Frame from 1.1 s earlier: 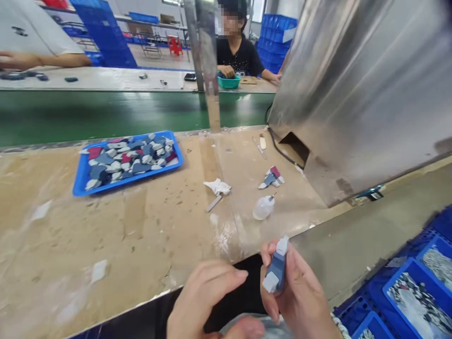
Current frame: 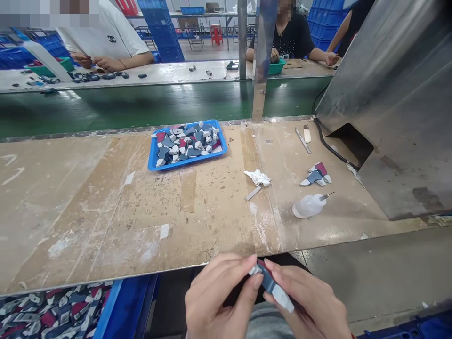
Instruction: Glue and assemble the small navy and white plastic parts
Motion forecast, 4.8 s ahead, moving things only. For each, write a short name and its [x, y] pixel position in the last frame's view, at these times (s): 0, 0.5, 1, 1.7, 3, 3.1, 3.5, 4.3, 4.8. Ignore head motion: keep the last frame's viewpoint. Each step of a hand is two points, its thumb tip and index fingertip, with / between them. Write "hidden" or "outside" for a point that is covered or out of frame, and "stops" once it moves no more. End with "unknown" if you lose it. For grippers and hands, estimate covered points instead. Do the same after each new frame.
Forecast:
navy, maroon and white plastic part: [270, 283] [234, 238] [235, 228] [239, 232] [240, 232] [240, 233] [239, 231] [245, 240] [242, 237]
translucent glue bottle: [309, 205] [309, 205] [306, 208] [300, 205] [278, 222] [278, 222] [295, 222] [293, 220] [289, 219]
left hand: [253, 273]/[259, 263] [237, 246]/[244, 236] [230, 236]/[233, 234] [230, 246]/[239, 243] [228, 246]/[240, 243] [227, 247]/[240, 243] [228, 247]/[240, 244] [241, 246]/[245, 242] [238, 241]/[241, 244]
right hand: [271, 289]/[266, 274] [323, 225]/[339, 212] [294, 218]/[300, 200] [303, 207]/[299, 202] [274, 222]/[273, 217] [275, 221]/[273, 217] [294, 219]/[288, 214] [281, 218]/[281, 214] [269, 222]/[275, 216]

